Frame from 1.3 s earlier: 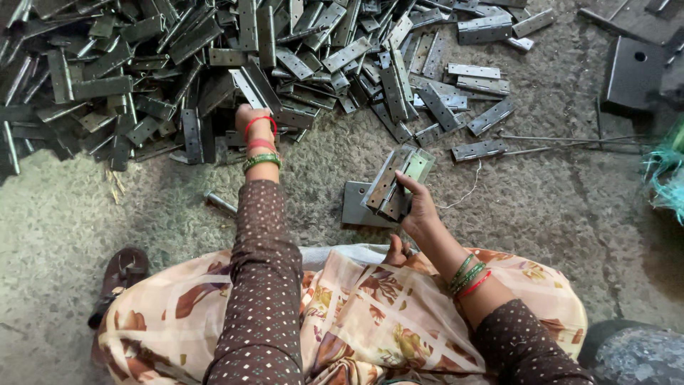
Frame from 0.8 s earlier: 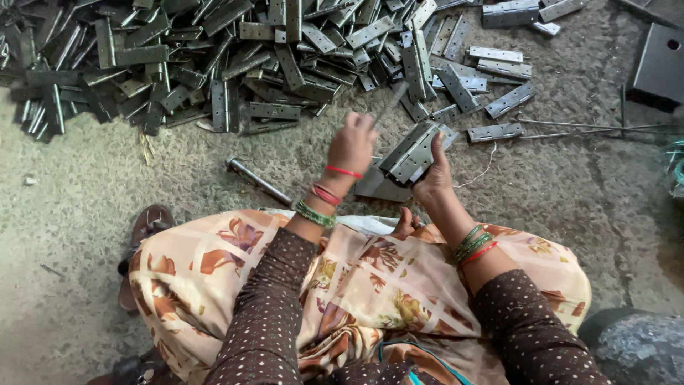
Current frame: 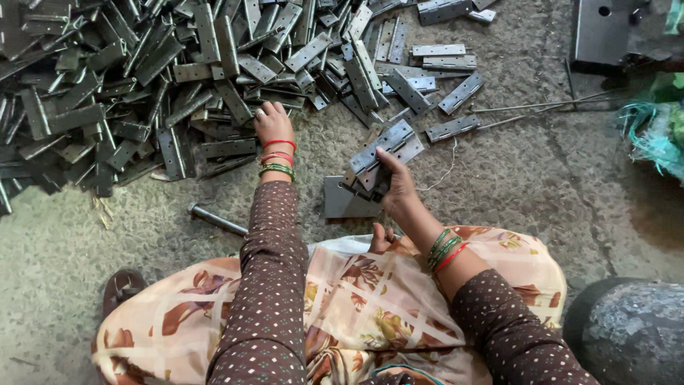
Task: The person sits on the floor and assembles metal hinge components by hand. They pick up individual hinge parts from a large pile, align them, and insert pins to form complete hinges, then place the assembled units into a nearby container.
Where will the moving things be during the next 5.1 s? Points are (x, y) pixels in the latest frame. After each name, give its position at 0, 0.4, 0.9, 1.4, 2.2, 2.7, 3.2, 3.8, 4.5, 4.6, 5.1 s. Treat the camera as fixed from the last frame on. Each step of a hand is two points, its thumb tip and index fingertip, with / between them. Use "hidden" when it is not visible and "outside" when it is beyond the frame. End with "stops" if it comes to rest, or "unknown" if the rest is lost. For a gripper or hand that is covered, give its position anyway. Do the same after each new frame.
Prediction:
stack of metal hinges: (383, 160) (382, 161) (383, 168) (375, 164) (374, 161) (388, 161) (391, 167) (388, 168) (367, 171) (365, 174) (363, 165)
steel hinge: (281, 103) (311, 128) (375, 183) (367, 167) hidden hidden hidden hidden hidden hidden hidden
dark steel hinge: (234, 102) (234, 102) (234, 102) (231, 101) (296, 136) (326, 168) (332, 177) (331, 170) (363, 159) hidden hidden
left hand: (285, 116)/(276, 111) (271, 110)/(269, 102) (344, 197)/(353, 184) (249, 116)/(234, 113) (281, 165)/(272, 152) (317, 190)/(318, 186) (317, 189)/(314, 180) (313, 184)/(313, 179) (364, 187)/(359, 168) (361, 190)/(356, 161) (350, 186)/(342, 167)
right hand: (381, 152)/(376, 155) (387, 146)/(376, 154) (393, 150)/(378, 149) (384, 151)/(376, 154) (383, 143)/(379, 143) (395, 142)/(382, 136) (396, 147)/(385, 145) (396, 149)/(390, 152) (384, 158)/(367, 157) (368, 166)/(364, 162) (353, 194)/(356, 167)

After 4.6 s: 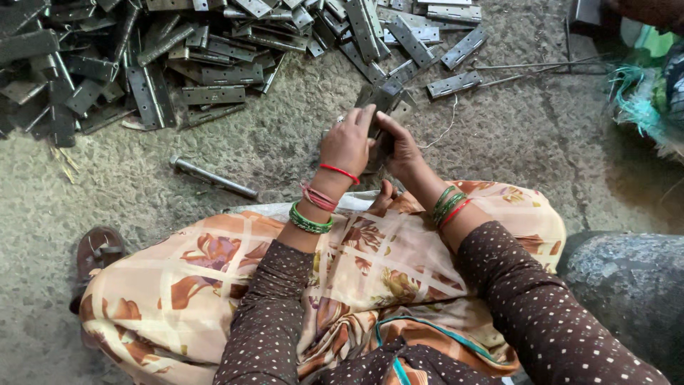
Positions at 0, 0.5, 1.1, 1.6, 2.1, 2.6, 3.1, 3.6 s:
stack of metal hinges: (379, 123) (372, 114) (360, 135) (360, 139) (361, 139) (358, 142) (358, 142) (352, 137)
long steel bolt: (214, 178) (214, 178) (214, 178) (214, 178) (213, 165) (199, 153) (303, 114) (357, 138)
left hand: (375, 140)/(373, 108) (356, 138)/(350, 116) (347, 149)/(339, 112) (326, 139)/(329, 110) (213, 155)/(210, 162) (195, 142)/(205, 148) (308, 154)/(284, 127) (351, 184)/(349, 159)
right hand: (383, 114)/(375, 111) (360, 146)/(364, 117) (355, 161)/(360, 123) (357, 161)/(362, 124) (359, 162)/(363, 127) stops

